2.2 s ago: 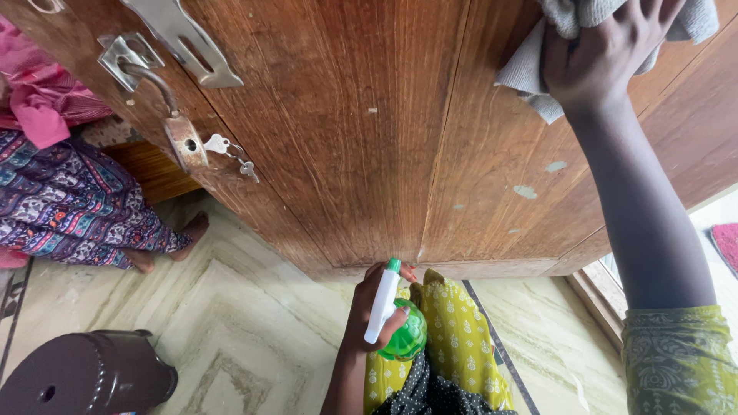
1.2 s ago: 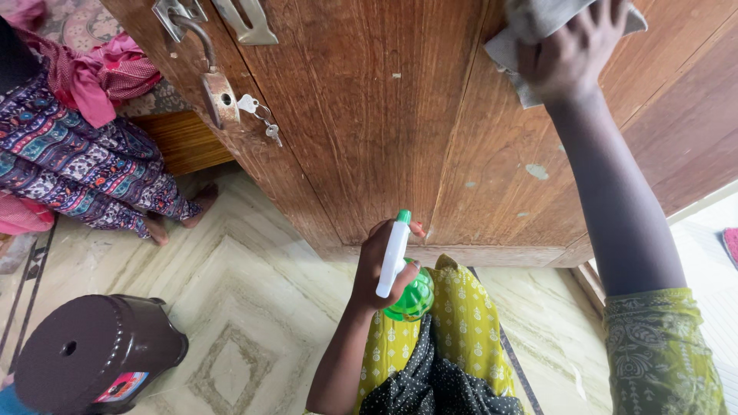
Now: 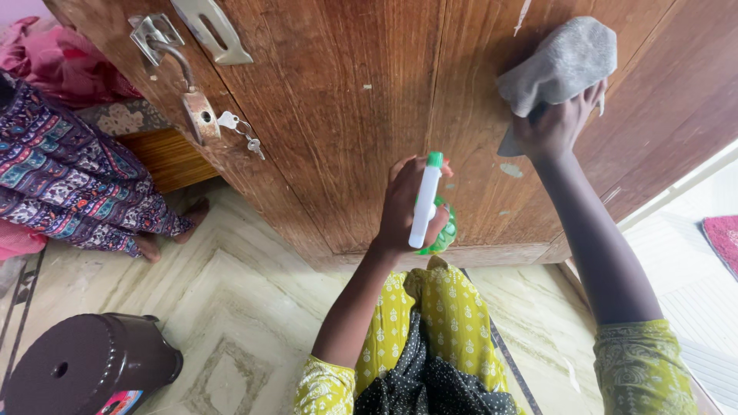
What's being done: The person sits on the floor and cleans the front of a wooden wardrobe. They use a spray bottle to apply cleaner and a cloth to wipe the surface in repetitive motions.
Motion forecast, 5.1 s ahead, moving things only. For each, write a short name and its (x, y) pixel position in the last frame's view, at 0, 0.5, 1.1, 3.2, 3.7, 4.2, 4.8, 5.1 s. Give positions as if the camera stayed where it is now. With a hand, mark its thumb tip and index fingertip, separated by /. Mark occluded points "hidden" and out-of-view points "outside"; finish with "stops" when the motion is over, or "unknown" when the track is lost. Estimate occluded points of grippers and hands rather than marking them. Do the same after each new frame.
green spray bottle with white nozzle: (431, 216) (428, 272) (414, 283) (386, 298) (390, 298) (396, 297) (398, 299) (388, 302)
grey cleaning cloth: (559, 71) (502, 37) (478, 24) hidden (486, 24) (588, 25) (420, 120) (460, 56)
left hand: (439, 211)/(443, 177) (434, 265)/(434, 232) (422, 276)/(422, 243) (393, 292)/(394, 258) (398, 293)/(398, 259) (403, 293)/(406, 257) (403, 291)/(406, 253) (396, 295)/(396, 259)
right hand: (521, 100)/(543, 70) (471, 65)/(478, 36) (439, 44)/(435, 20) unknown

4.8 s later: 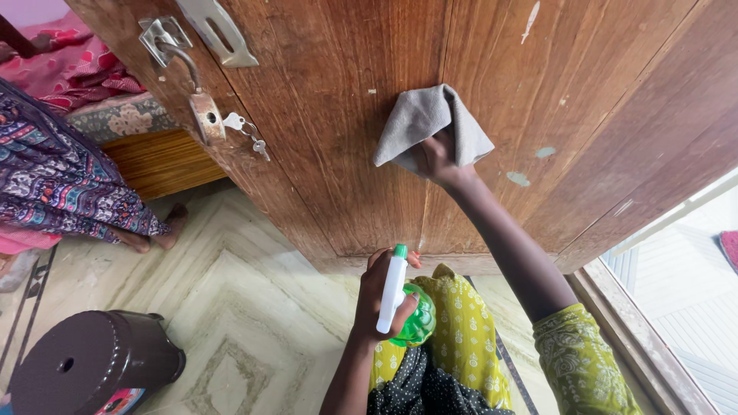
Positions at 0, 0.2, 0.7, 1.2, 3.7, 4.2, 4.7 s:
green spray bottle with white nozzle: (405, 304) (394, 307) (382, 307) (365, 305) (400, 297) (403, 302) (407, 300)
grey cleaning cloth: (432, 124) (476, 62) (429, 81) hidden (613, 43) (483, 48) (597, 47)
left hand: (410, 297)/(414, 259) (402, 301)/(404, 265) (388, 298)/(387, 262) (373, 297)/(372, 259) (410, 291)/(413, 255) (413, 296)/(416, 260) (418, 294)/(422, 261)
right hand: (407, 150)/(409, 128) (452, 81)/(456, 53) (403, 99)/(397, 63) unknown

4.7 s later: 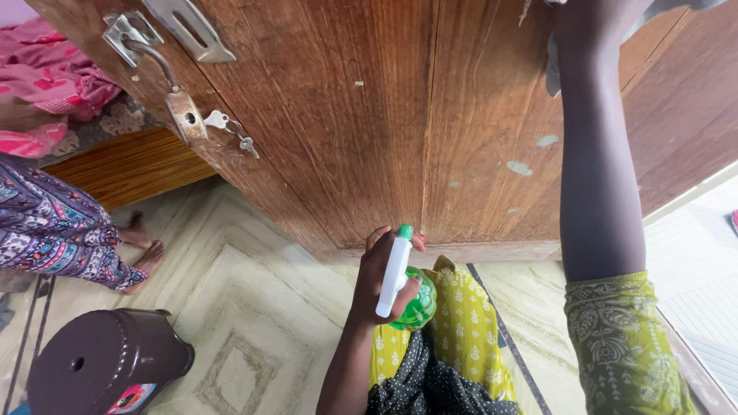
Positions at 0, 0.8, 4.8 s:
grey cleaning cloth: (600, 17) (450, 85) hidden
right hand: (561, 12)/outside (419, 110)/(417, 75) unknown

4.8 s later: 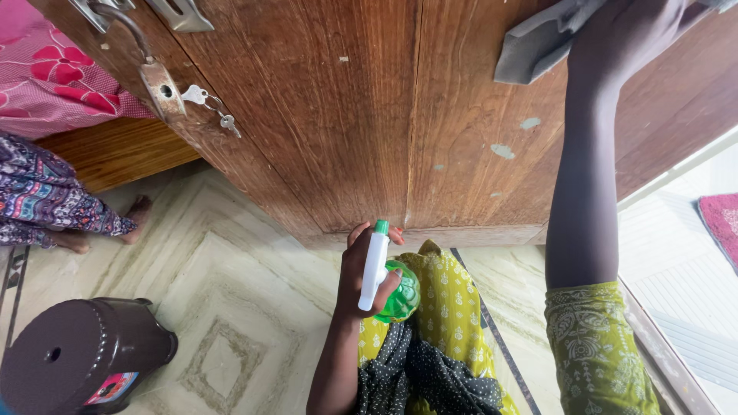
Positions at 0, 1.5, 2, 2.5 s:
green spray bottle with white nozzle: (387, 281) (377, 292) (373, 297) (374, 299)
grey cleaning cloth: hidden hidden (520, 58) (571, 14)
left hand: (397, 276)/(396, 237) (386, 287)/(386, 250) (382, 289)/(382, 256) (383, 293)/(383, 259)

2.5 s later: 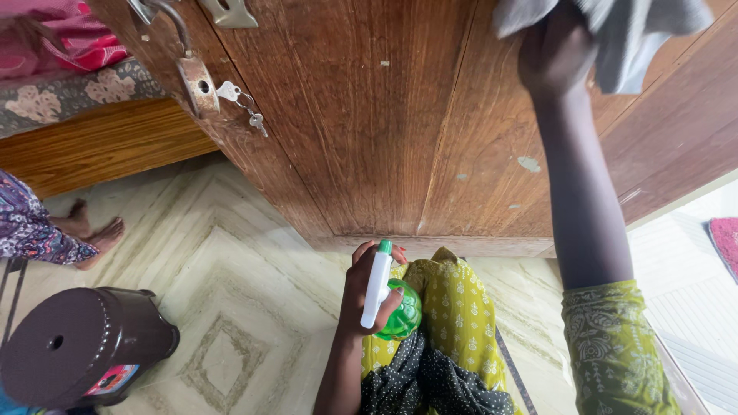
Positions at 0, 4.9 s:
green spray bottle with white nozzle: (390, 300) (395, 257)
grey cleaning cloth: (602, 25) outside
left hand: (399, 294)/(401, 260) (408, 247)/(420, 209)
right hand: (539, 25)/(538, 27) outside

